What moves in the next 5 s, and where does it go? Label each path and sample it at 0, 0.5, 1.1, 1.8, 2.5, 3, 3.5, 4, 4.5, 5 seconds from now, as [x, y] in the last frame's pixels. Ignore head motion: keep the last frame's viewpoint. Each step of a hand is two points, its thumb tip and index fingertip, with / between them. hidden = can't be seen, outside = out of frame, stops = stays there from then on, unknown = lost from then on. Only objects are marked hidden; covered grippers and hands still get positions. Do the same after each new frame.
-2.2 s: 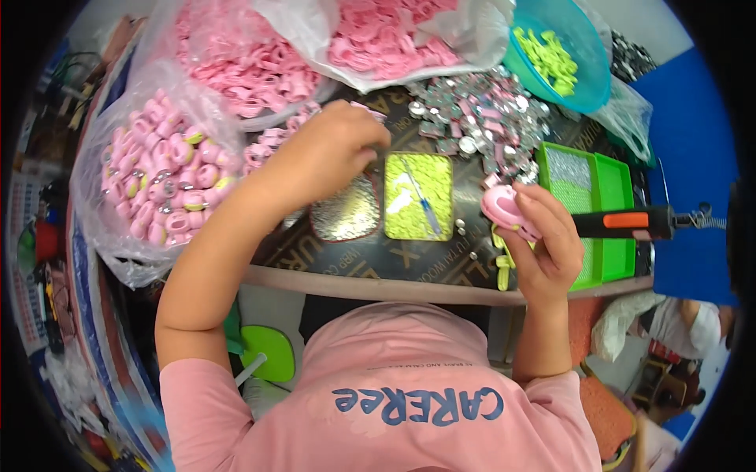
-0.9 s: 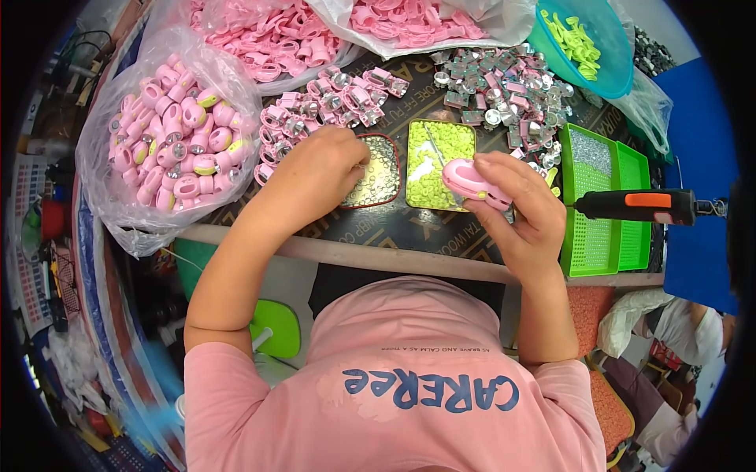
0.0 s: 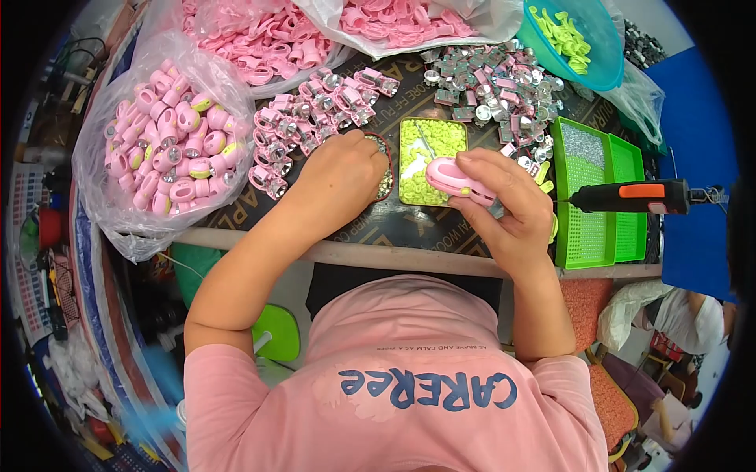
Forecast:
pink toy flashlight: [459, 182] [453, 181] [445, 185] [443, 180] [412, 185] [410, 175] [414, 194] [432, 191] [420, 200] [415, 199]
left hand: [372, 178]/[370, 173] [392, 183]/[389, 171] [393, 189]/[403, 173] [395, 192]/[406, 176] [391, 157]/[391, 161] [402, 126]/[401, 145] [418, 129]/[442, 175] [419, 137]/[436, 166] [406, 144]/[415, 176] [408, 167]/[400, 173]
right hand: [457, 200]/[463, 162] [452, 203]/[455, 161] [447, 205]/[445, 161] [441, 197]/[443, 167] [408, 216]/[429, 168] [399, 195]/[418, 163] [438, 197]/[422, 174] [441, 210]/[447, 176] [440, 205]/[433, 180] [402, 207]/[420, 180]

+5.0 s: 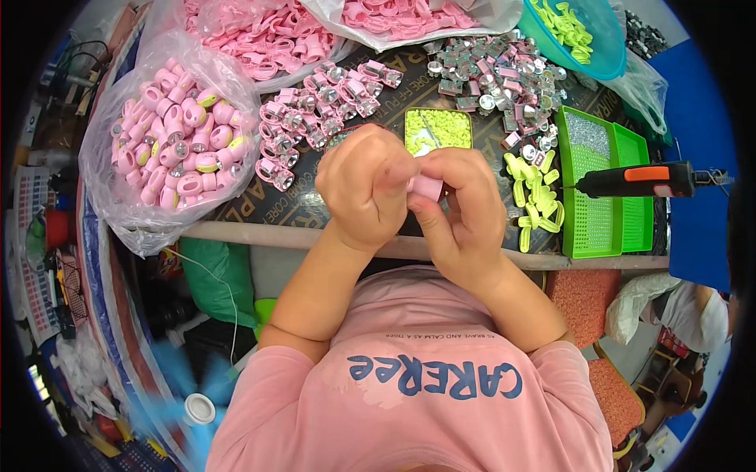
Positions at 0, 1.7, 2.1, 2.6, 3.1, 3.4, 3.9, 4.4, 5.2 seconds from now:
pink toy flashlight: [421, 185] [405, 178] [399, 185] [439, 174] [448, 176] [448, 176] [455, 167] [474, 207] [489, 235]
yellow-green battery cover: hidden hidden hidden [481, 208] [463, 197] [462, 191] [469, 175] [493, 200] hidden
black and orange electric screwdriver: [635, 181] [635, 181] [635, 181] [635, 181] [635, 181] [635, 181] [635, 181] [635, 181] [665, 232]
left hand: [413, 153]/[405, 160] [369, 123]/[388, 147] [381, 114]/[429, 142] [430, 129]/[450, 130] [451, 131]/[468, 135] [445, 131]/[469, 137] [426, 128]/[453, 127] [459, 227]/[485, 180] [476, 245]/[501, 217]
right hand: [408, 194]/[425, 167] [409, 190]/[415, 160] [515, 193]/[527, 180] [494, 212]/[489, 201] [475, 197]/[466, 187] [469, 190]/[462, 173] [464, 201]/[477, 168] [500, 223]/[507, 194] [636, 204]/[645, 208]

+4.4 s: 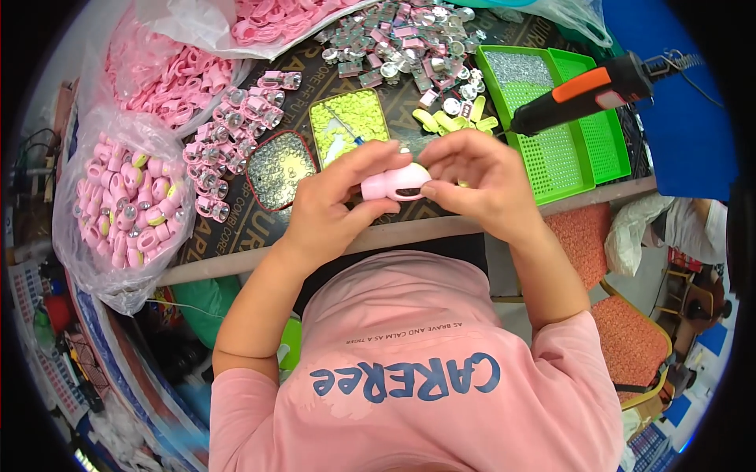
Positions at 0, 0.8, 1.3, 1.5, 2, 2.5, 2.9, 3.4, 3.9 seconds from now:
pink toy flashlight: [395, 183] [432, 205] [432, 210] [433, 211] [434, 211] [435, 212] [439, 212] [438, 216] [429, 208]
yellow-green battery cover: [415, 169] hidden hidden hidden hidden hidden hidden [451, 208] [441, 204]
black and orange electric screwdriver: [580, 96] [635, 148] [627, 140] [626, 142] [615, 173] [572, 174] [567, 190] [677, 156] [663, 138]
left hand: [389, 208]/[396, 151] [422, 219]/[437, 183] [420, 234]/[436, 190] [425, 234]/[444, 190] [423, 233]/[438, 191] [426, 234]/[440, 193] [428, 230]/[445, 192] [418, 236]/[448, 219] [422, 234]/[442, 223]
right hand: [427, 191]/[429, 158] [590, 125]/[604, 127] [587, 117]/[594, 125] [584, 120]/[592, 128] [607, 172]/[582, 157] [495, 181]/[521, 167] [482, 192]/[507, 182] [660, 122]/[661, 134] [644, 109]/[645, 122]

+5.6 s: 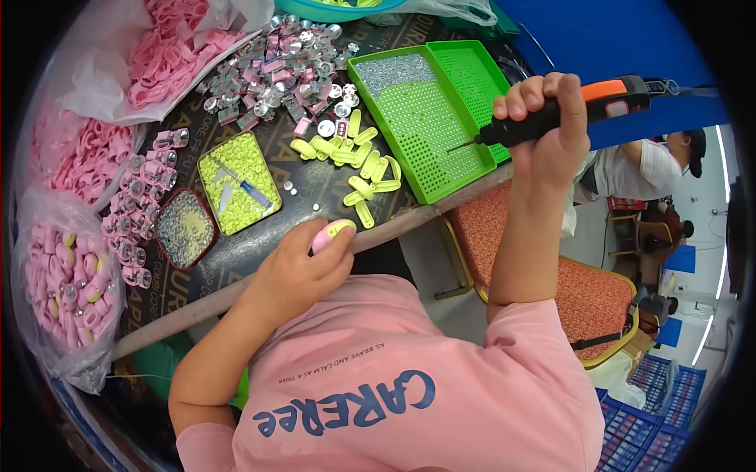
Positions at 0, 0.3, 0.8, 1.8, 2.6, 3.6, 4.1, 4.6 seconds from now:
pink toy flashlight: [330, 236] [336, 230] hidden hidden [340, 234] [339, 235] [323, 210] [297, 201]
yellow-green battery cover: [340, 228] [346, 222] hidden hidden [350, 226] [348, 226] [329, 195] hidden
black and orange electric screwdriver: [567, 111] [438, 139] [292, 208] [288, 205] [280, 220] [262, 249] [355, 137] [340, 122]
left hand: [332, 267]/[345, 254] [339, 264]/[344, 252] [339, 266]/[345, 255] [340, 265]/[349, 249] [346, 265]/[346, 250] [346, 276]/[345, 261] [310, 230]/[315, 210] [277, 220]/[269, 171]
right hand: [568, 80]/[548, 91] [498, 90]/[469, 112] [385, 158]/[389, 151] [405, 159]/[384, 157] [357, 194]/[384, 167] [323, 225]/[353, 207] [369, 133]/[394, 99] [346, 200]/[329, 164]

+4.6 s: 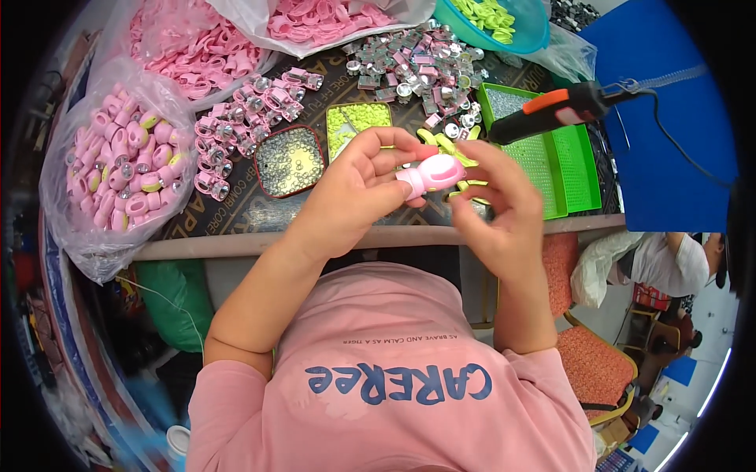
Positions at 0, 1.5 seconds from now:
pink toy flashlight: [431, 176] [389, 184]
left hand: [410, 183]/[413, 142] [365, 213]/[362, 151]
right hand: [467, 191]/[467, 157] [400, 202]/[401, 161]

